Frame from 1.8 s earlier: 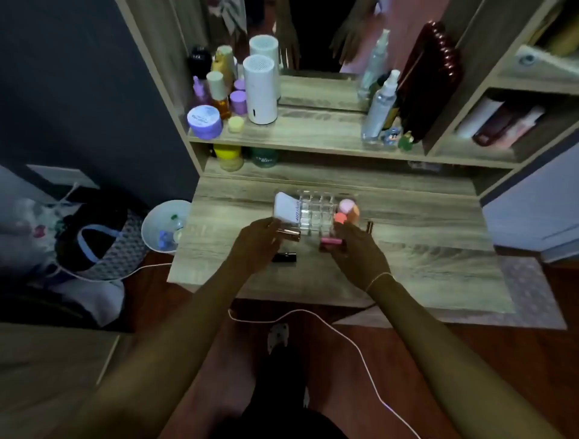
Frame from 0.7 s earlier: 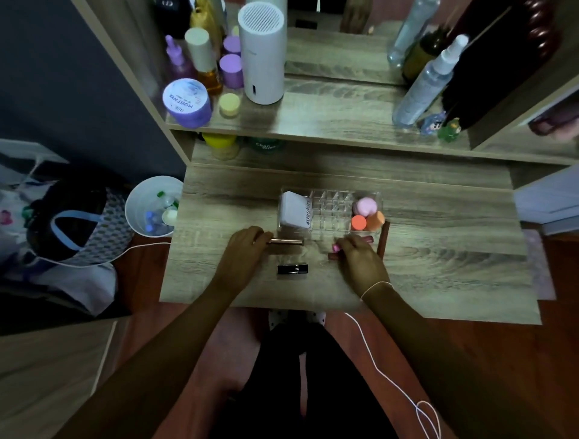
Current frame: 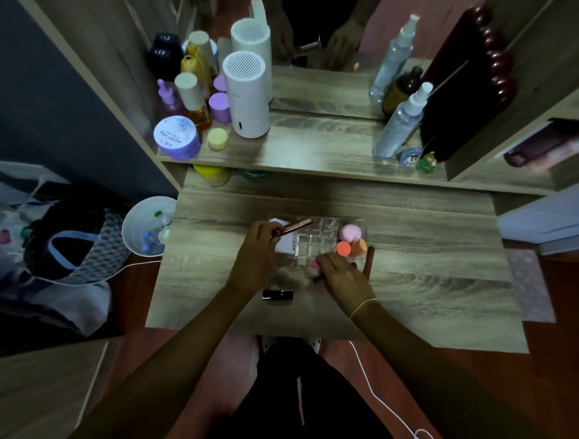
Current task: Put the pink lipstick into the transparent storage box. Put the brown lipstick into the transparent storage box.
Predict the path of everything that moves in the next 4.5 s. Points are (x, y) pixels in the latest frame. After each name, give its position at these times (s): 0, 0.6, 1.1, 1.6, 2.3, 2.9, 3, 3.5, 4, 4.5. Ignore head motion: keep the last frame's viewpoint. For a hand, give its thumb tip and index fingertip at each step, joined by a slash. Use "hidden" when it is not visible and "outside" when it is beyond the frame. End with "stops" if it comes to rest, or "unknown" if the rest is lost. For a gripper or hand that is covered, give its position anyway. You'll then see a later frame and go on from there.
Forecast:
rose-gold lipstick tube: (293, 226) (301, 210) (304, 217) stops
pink lipstick: (318, 263) (333, 219) (326, 218) (321, 221) stops
dark reddish-brown lipstick: (327, 275) (327, 275) (327, 275) (327, 275) (327, 275) (337, 268) (336, 268) (332, 267) (309, 248) (299, 231)
slim brown lipstick: (368, 263) (368, 263) (368, 263) (368, 263) (368, 263) (368, 263) (368, 263) (385, 265) (403, 240) (371, 214)
left hand: (278, 239)/(281, 228) (309, 218)/(305, 207) (303, 227)/(303, 213) (300, 227)/(301, 210) (299, 230)/(289, 201) (330, 268)/(331, 258) (332, 269)/(331, 260) (327, 276)/(325, 269) (309, 255)/(315, 242) (314, 237)/(312, 233)
right hand: (332, 287)/(321, 266) (329, 218)/(331, 214) (318, 219)/(321, 218) (319, 228)/(320, 222) (335, 226)/(336, 217) (384, 266)/(386, 261) (375, 266)/(382, 260) (368, 270)/(378, 246) (391, 242)/(388, 228) (357, 211)/(355, 211)

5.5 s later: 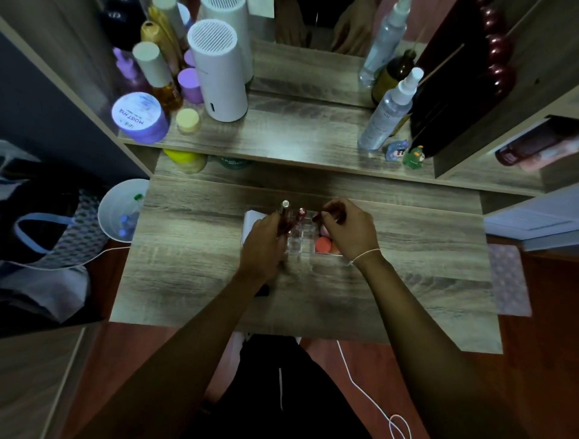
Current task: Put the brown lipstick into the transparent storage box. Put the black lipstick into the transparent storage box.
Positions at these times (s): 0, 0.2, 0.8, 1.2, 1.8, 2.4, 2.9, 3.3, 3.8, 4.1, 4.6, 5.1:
black lipstick: (262, 291) (262, 291) (262, 291) (262, 291) (254, 307) (276, 285) (296, 254) (292, 243) (295, 233) stops
left hand: (285, 231)/(285, 226) (283, 233)/(282, 221) (288, 232)/(277, 219) (269, 241)/(256, 224) (251, 306)/(252, 281) (276, 284)/(276, 267) (295, 251)/(294, 227) (295, 244)/(289, 232) (293, 235)/(294, 217) (297, 233)/(297, 217) (297, 236)/(300, 222) (296, 238)/(297, 227)
right hand: (323, 213)/(323, 210) (320, 213)/(319, 210) (320, 214)/(320, 206) (325, 220)/(328, 205) (322, 293)/(324, 281) (318, 288)/(334, 269) (318, 288)/(335, 268) (322, 282)/(339, 266) (323, 279)/(350, 260) stops

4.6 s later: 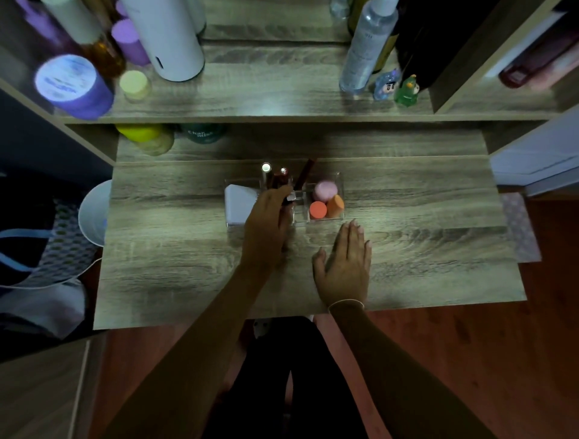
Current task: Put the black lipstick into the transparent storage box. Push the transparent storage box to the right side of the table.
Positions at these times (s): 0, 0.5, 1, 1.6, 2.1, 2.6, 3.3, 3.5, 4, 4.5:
left hand: (287, 205)/(287, 189) (285, 207)/(285, 194) (235, 213)/(235, 198) (283, 212)/(277, 167) (269, 217)/(265, 177) (269, 220)/(264, 179) (252, 225)/(187, 183) (260, 238)/(206, 198) (256, 225)/(225, 195) (254, 227)/(225, 192)
right hand: (322, 251)/(349, 226) (323, 250)/(349, 225) (363, 229)/(369, 214) (313, 174)/(318, 151) (298, 177)/(296, 165) (299, 187)/(300, 172) (316, 233)/(357, 178) (311, 235)/(350, 187) (313, 224)/(342, 192) (317, 219)/(341, 191)

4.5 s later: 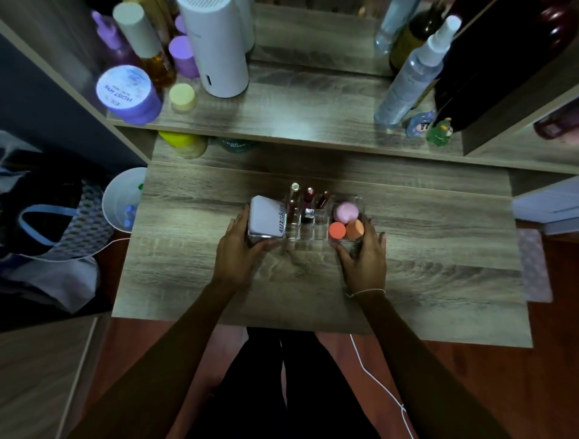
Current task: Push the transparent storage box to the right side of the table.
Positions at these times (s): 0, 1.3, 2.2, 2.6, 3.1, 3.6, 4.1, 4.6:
transparent storage box: (306, 221) (372, 220) (434, 223) (440, 222) (442, 220) (447, 217) stops
left hand: (272, 240)/(250, 203) (343, 239)/(318, 201) (389, 239)/(379, 208) (401, 245)/(383, 211) (404, 261)/(383, 217) (405, 259)/(389, 216) stops
right hand: (334, 240)/(360, 215) (397, 245)/(424, 226) (458, 251)/(482, 241) (467, 249)/(495, 241) (464, 255)/(496, 249) (467, 249)/(498, 244) stops

